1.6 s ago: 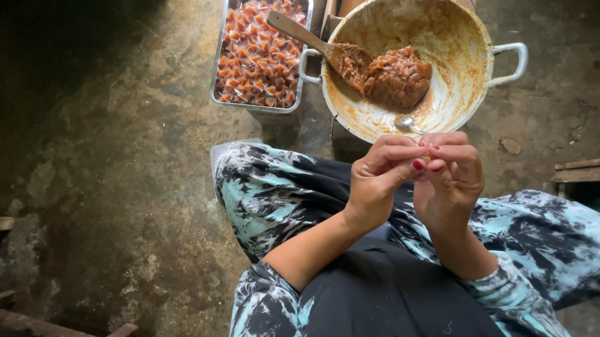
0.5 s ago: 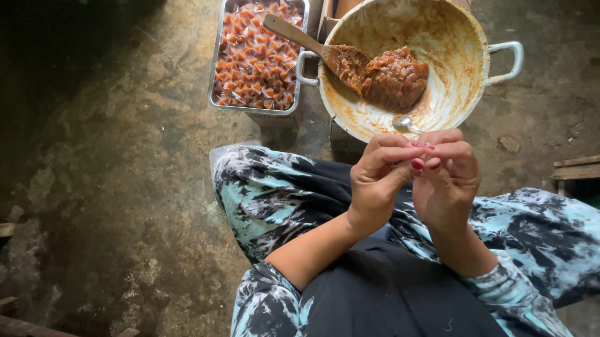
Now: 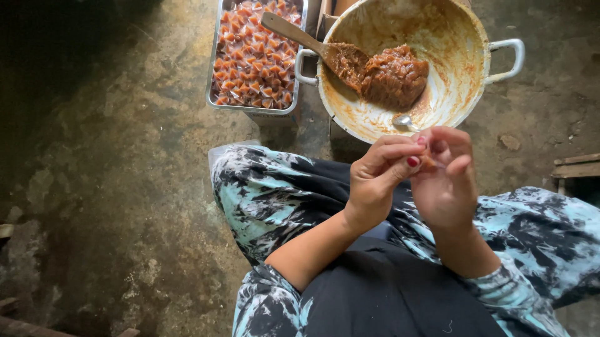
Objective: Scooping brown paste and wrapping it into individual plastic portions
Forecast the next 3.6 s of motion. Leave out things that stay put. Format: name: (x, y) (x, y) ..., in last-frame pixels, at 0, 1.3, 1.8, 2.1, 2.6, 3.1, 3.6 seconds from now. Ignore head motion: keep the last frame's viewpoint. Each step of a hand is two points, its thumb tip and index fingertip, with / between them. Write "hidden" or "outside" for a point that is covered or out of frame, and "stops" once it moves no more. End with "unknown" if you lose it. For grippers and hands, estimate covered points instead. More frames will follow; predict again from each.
plastic-wrapped brown paste portion: (427, 161) (421, 156) (415, 153) (409, 154) (405, 150) (314, 106) hidden
left hand: (415, 157)/(416, 143) (415, 167)/(411, 152) (409, 160)/(406, 146) (396, 155)/(395, 137) (400, 160)/(398, 150) (311, 113)/(308, 108) (245, 53)/(235, 45)
right hand: (454, 153)/(433, 138) (424, 161)/(422, 155) (420, 155)/(419, 151) (426, 151)/(413, 139) (411, 157)/(414, 154) (406, 146)/(406, 136) (399, 164)/(395, 156)

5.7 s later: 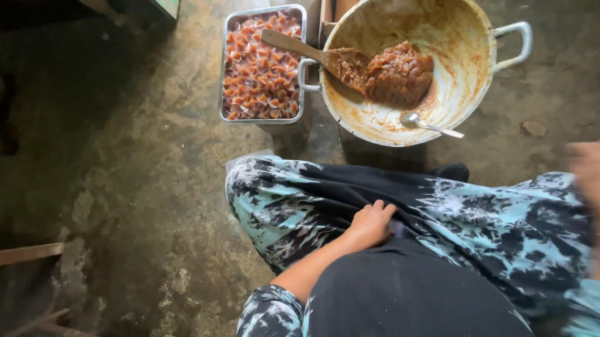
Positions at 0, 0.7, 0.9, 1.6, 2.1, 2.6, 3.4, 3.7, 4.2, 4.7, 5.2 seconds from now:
small metal spoon: (426, 125) (383, 125) (358, 106) (317, 90) (320, 98) (309, 103) (306, 102) (306, 99) (315, 94) (316, 88) (325, 82)
left hand: (387, 230)/(389, 213) (389, 219)/(387, 214) (382, 218)/(389, 212) (369, 198)/(374, 197) (371, 198)/(378, 196) (376, 196)/(384, 193) (374, 193)/(380, 182) (375, 190)/(384, 182) (363, 160)/(365, 173) (370, 163)/(375, 170) (373, 163)/(379, 168)
right hand: (542, 165)/(537, 148) (422, 116)/(421, 112) (410, 109)/(409, 109) (385, 107)/(379, 93) (392, 113)/(385, 100) (389, 111)/(380, 102) (389, 110)/(382, 105) (386, 110)/(378, 105) (394, 111)/(384, 108) (391, 112)/(378, 105) (399, 109)/(384, 103)

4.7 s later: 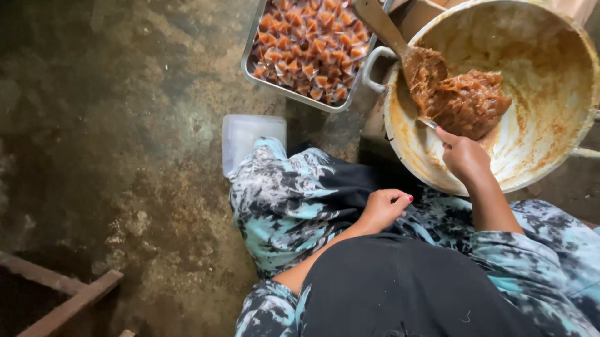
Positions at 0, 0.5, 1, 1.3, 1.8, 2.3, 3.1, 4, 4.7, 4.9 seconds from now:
small metal spoon: (428, 123) (440, 125) (434, 130) (438, 130) (443, 125) (439, 129) (442, 142) (438, 151) (532, 155) (516, 170)
small clear plastic wrapper: hidden (414, 204) (407, 195) (407, 194) (405, 193) (404, 194) (409, 194) hidden (456, 174) (480, 156)
left hand: (412, 194)/(412, 202) (413, 194)/(415, 199) (408, 179)/(410, 186) (408, 176)/(410, 182) (406, 177)/(406, 182) (406, 176)/(406, 183) (414, 174)/(400, 191) (411, 176)/(408, 187) (449, 180)/(461, 164) (467, 173)/(473, 146)
right hand: (455, 145)/(440, 127) (468, 149)/(450, 130) (454, 149)/(442, 136) (459, 153)/(445, 139) (463, 149)/(449, 134) (458, 150)/(446, 140) (464, 163)/(448, 148) (449, 169)/(439, 156) (535, 193)/(537, 162) (521, 212)/(521, 182)

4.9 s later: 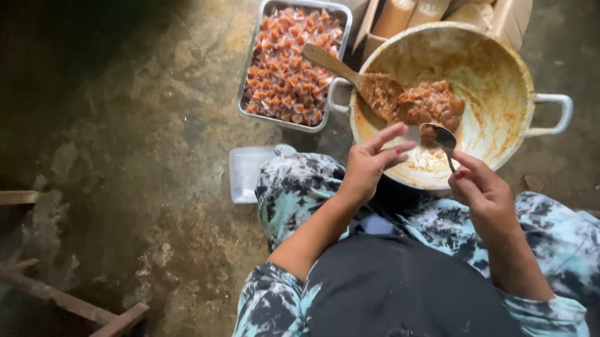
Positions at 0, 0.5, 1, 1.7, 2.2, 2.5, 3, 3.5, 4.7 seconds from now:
small metal spoon: (444, 145) (435, 145) (438, 150) (427, 146) (482, 124) (430, 158) hidden hidden (429, 155)
small clear plastic wrapper: (408, 137) (416, 130) (418, 131) (407, 132) (409, 138) (406, 136) (409, 142) (411, 153) (418, 146)
left hand: (400, 152)/(403, 130) (417, 149)/(408, 118) (422, 149)/(405, 118) (407, 149)/(393, 119) (403, 148)/(387, 122) (397, 152)/(384, 123) (396, 143)/(399, 136) (399, 151)/(405, 144) (414, 152)/(415, 136)
right hand: (458, 180)/(452, 155) (448, 177)/(446, 158) (443, 176)/(443, 158) (435, 169)/(433, 152) (479, 154)/(480, 131) (439, 170)/(439, 166) (420, 158)/(420, 143) (432, 161)/(419, 145) (434, 155)/(444, 146)

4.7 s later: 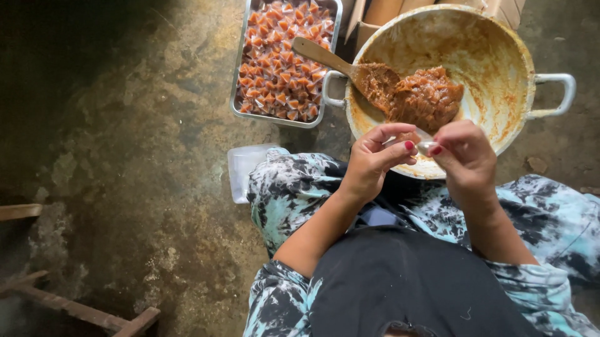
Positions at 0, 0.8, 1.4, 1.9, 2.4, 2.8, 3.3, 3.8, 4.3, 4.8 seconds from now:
small clear plastic wrapper: (413, 139) (417, 146) (407, 133) (409, 147) (403, 134) (403, 134) (405, 138) (419, 143) (419, 142) (437, 140)
left hand: (410, 146)/(411, 129) (410, 148)/(415, 135) (391, 131)/(402, 125) (400, 143)/(404, 138) (392, 133)/(396, 125) (392, 133)/(394, 123) (396, 138)/(396, 129) (411, 144)/(411, 133) (407, 135)/(403, 119) (432, 146)/(429, 130)
right hand: (430, 148)/(441, 138) (431, 142)/(400, 118) (417, 135)/(423, 129) (417, 136)/(416, 144) (410, 141)/(409, 123) (404, 138)/(405, 121) (413, 140)/(412, 127) (427, 144)/(425, 134) (433, 137)/(424, 127) (444, 141)/(443, 134)

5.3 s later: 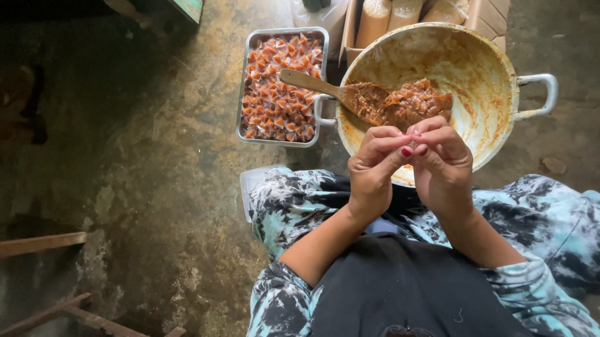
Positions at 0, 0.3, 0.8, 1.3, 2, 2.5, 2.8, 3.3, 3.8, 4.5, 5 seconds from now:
small clear plastic wrapper: (413, 144) (415, 140) (409, 136) (419, 149) (410, 131) (410, 133) (412, 133) (420, 150) (420, 152) (417, 150) (415, 149)
left hand: (408, 149)/(405, 135) (409, 143)/(409, 133) (400, 142)/(398, 133) (414, 156)/(410, 141) (397, 136)/(401, 121) (398, 139)/(397, 123) (400, 138)/(398, 121) (416, 157)/(412, 139) (415, 158)/(413, 145) (411, 155)/(408, 140) (412, 159)/(410, 150)
right hand: (421, 145)/(419, 139) (424, 141)/(423, 139) (422, 139)/(427, 139) (424, 149)/(423, 144) (417, 134)/(415, 120) (415, 127)/(418, 132) (431, 130)/(418, 123) (427, 150)/(427, 145) (426, 153)/(425, 152) (423, 152)/(425, 146) (419, 156)/(424, 151)

